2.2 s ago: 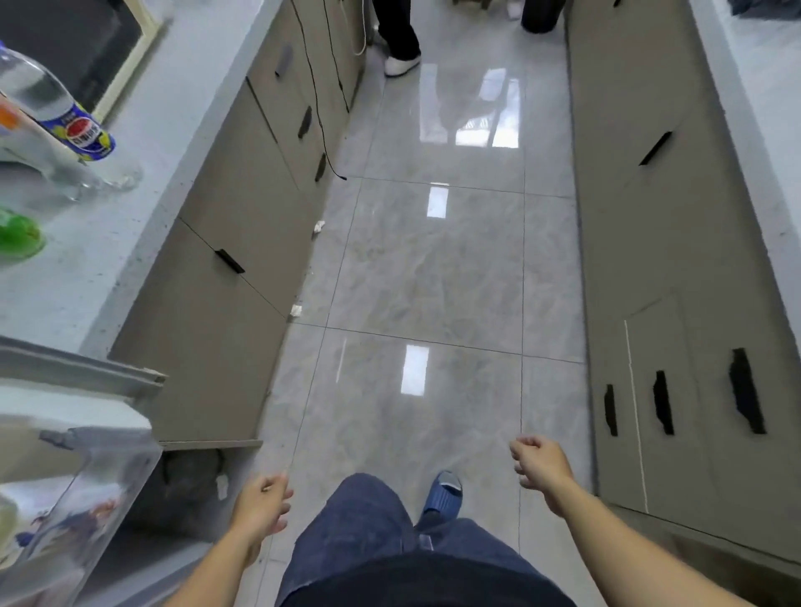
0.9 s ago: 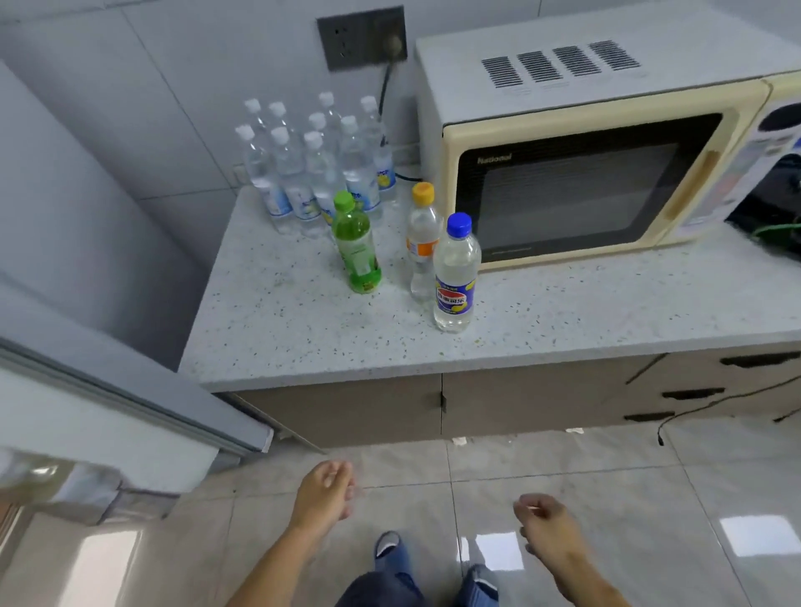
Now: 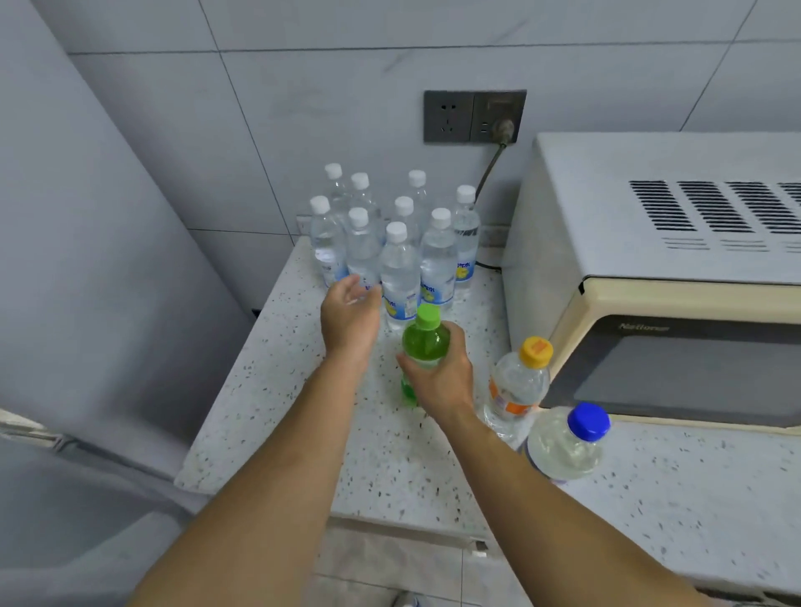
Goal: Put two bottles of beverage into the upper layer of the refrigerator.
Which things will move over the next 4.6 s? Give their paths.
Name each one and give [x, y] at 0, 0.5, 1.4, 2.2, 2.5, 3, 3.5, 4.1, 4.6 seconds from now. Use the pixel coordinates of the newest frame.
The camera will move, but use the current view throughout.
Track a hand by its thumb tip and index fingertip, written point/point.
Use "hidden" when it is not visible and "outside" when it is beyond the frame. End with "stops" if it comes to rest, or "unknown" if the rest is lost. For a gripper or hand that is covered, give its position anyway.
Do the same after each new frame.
green tea bottle: [424, 352] [435, 362] [426, 390] [444, 551] outside outside outside outside outside
clear water bottle with white cap and blue label: [399, 280] [403, 281] [334, 389] outside outside outside outside outside outside
left hand: [373, 285]/[357, 273] [411, 240]/[395, 230] [361, 391]/[318, 355] outside/[329, 603] outside outside outside outside outside
right hand: [397, 355]/[431, 326] [409, 365]/[443, 337] [395, 406]/[430, 369] [421, 593]/[429, 558] outside outside outside outside outside

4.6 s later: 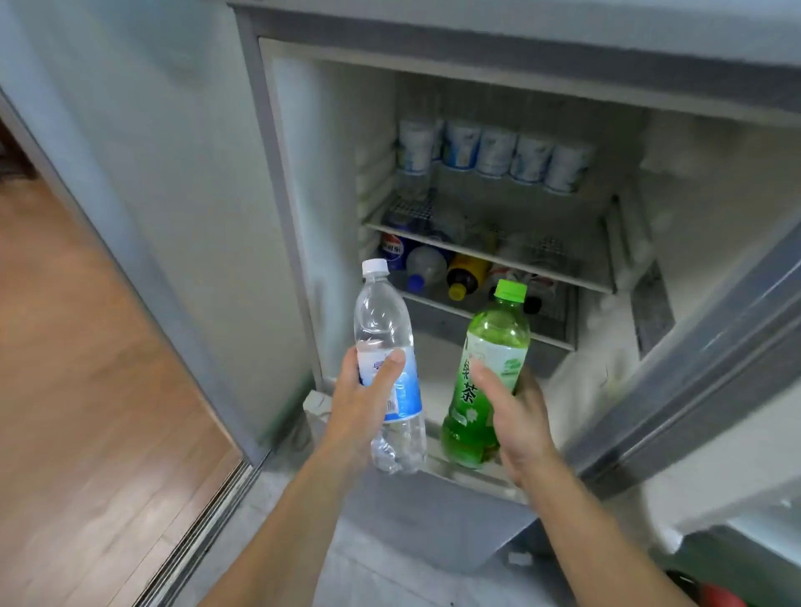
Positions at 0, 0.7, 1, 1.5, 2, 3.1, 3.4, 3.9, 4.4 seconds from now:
green tea bottle: [487, 375] [581, 184] [589, 185] [592, 186] stops
clear water bottle with white cap and blue label: [388, 368] [435, 162] [447, 158] [445, 159] [446, 158] [447, 159] [445, 160] [445, 158] [430, 146]
left hand: [401, 357]/[392, 349] [465, 167]/[443, 143] [472, 165]/[446, 140] [471, 168]/[445, 139] [470, 170]/[441, 138] [438, 181]/[429, 164] [396, 202]/[397, 173] [368, 223]/[364, 191] [390, 247]/[385, 223]
right hand: [470, 365]/[476, 350] [559, 167]/[594, 175] [564, 167]/[613, 172] [556, 210]/[564, 210] [577, 205]/[594, 209] [475, 190]/[481, 183] [435, 188]/[464, 171] [441, 184]/[467, 170] [484, 233]/[486, 228]

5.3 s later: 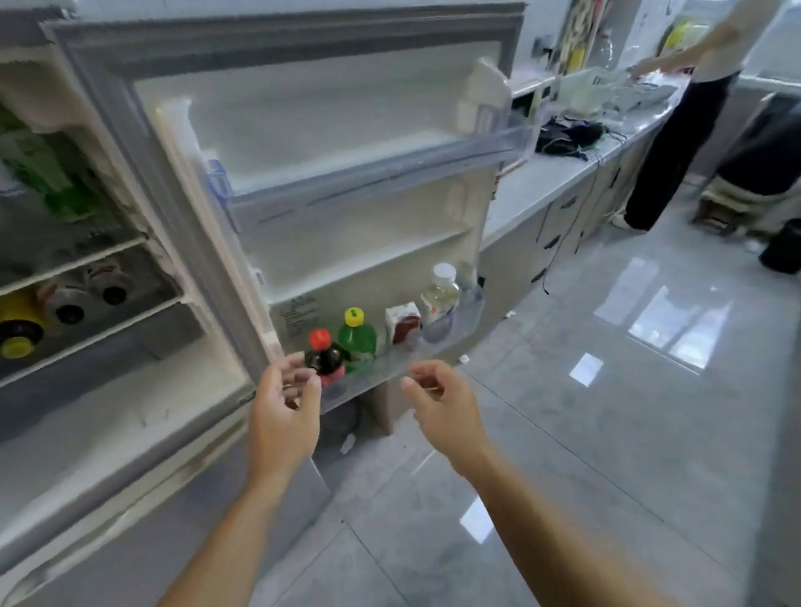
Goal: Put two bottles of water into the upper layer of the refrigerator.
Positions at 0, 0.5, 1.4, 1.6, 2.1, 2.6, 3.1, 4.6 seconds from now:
clear water bottle with white cap and blue label: hidden hidden hidden hidden hidden [355, 177] [355, 177] [374, 181]
left hand: [311, 377]/[306, 356] [379, 523]/[376, 508] [473, 432]/[471, 426] [489, 421]/[486, 416] [498, 392]/[491, 390] [497, 325]/[492, 327] [486, 278]/[481, 275] [383, 156]/[382, 152]
right hand: [405, 379]/[406, 372] [600, 560]/[604, 562] outside [705, 555]/[708, 567] [662, 376]/[663, 383] [615, 309]/[620, 312] [537, 255]/[536, 257] [403, 143]/[392, 139]

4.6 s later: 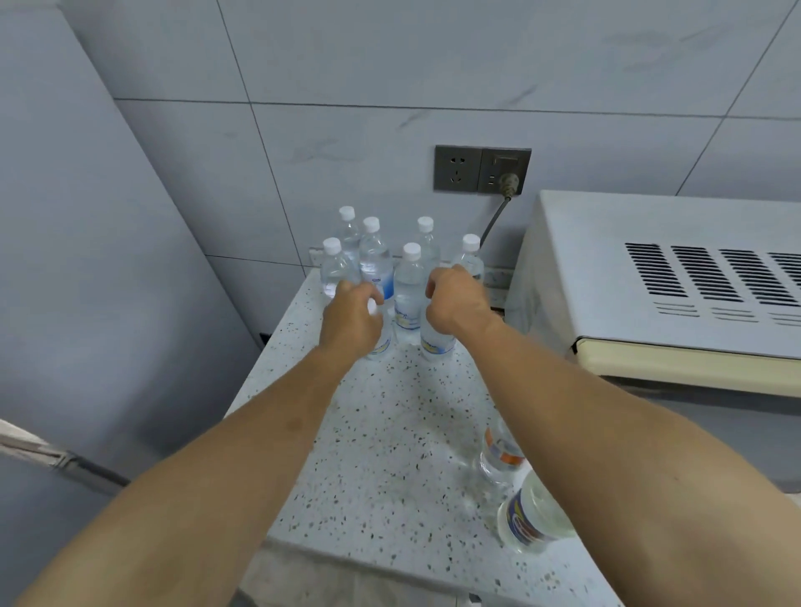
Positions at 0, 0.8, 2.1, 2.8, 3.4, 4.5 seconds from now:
clear water bottle with white cap and blue label: [374, 328] [345, 428] outside outside outside outside
clear water bottle with white cap and blue label: [438, 328] [413, 408] outside outside outside outside
left hand: [374, 311]/[380, 303] [364, 415]/[333, 383] outside unknown
right hand: [440, 307]/[435, 288] [380, 412]/[415, 371] outside outside outside outside

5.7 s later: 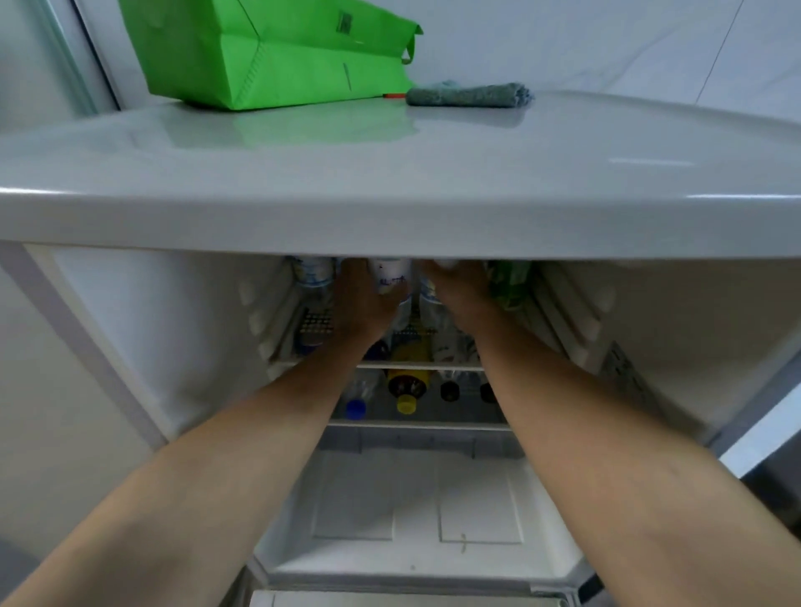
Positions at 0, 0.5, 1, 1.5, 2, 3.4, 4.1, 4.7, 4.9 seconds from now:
clear water bottle with white cap and blue label: [436, 288] [437, 277] [435, 269] [433, 277] [432, 271] hidden hidden hidden hidden
left hand: [407, 287]/[369, 258] [400, 299]/[363, 274] [395, 298]/[378, 290] [393, 310]/[388, 299] [393, 319]/[384, 302] outside outside outside outside
right hand: [416, 259]/[435, 251] [429, 284]/[452, 266] [424, 300]/[444, 277] [434, 305]/[439, 278] [454, 307]/[444, 296] unknown

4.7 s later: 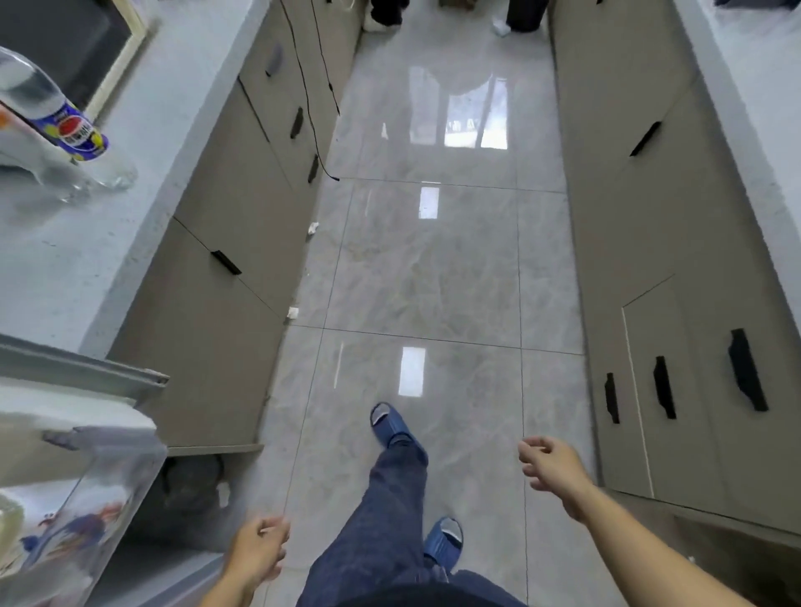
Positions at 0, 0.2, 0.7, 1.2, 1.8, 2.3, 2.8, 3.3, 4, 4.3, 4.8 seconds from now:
clear water bottle with white cap and blue label: hidden hidden outside outside outside outside outside outside outside [16, 241] [35, 248]
left hand: [285, 529]/[283, 532] [290, 483]/[291, 487] [271, 317]/[278, 321] [280, 344]/[285, 351] [234, 340]/[233, 338] outside outside outside outside outside outside
right hand: [521, 450]/[519, 451] [492, 375]/[493, 375] [444, 264]/[451, 266] [377, 200]/[381, 203] [214, 224]/[215, 228] outside outside outside outside outside outside

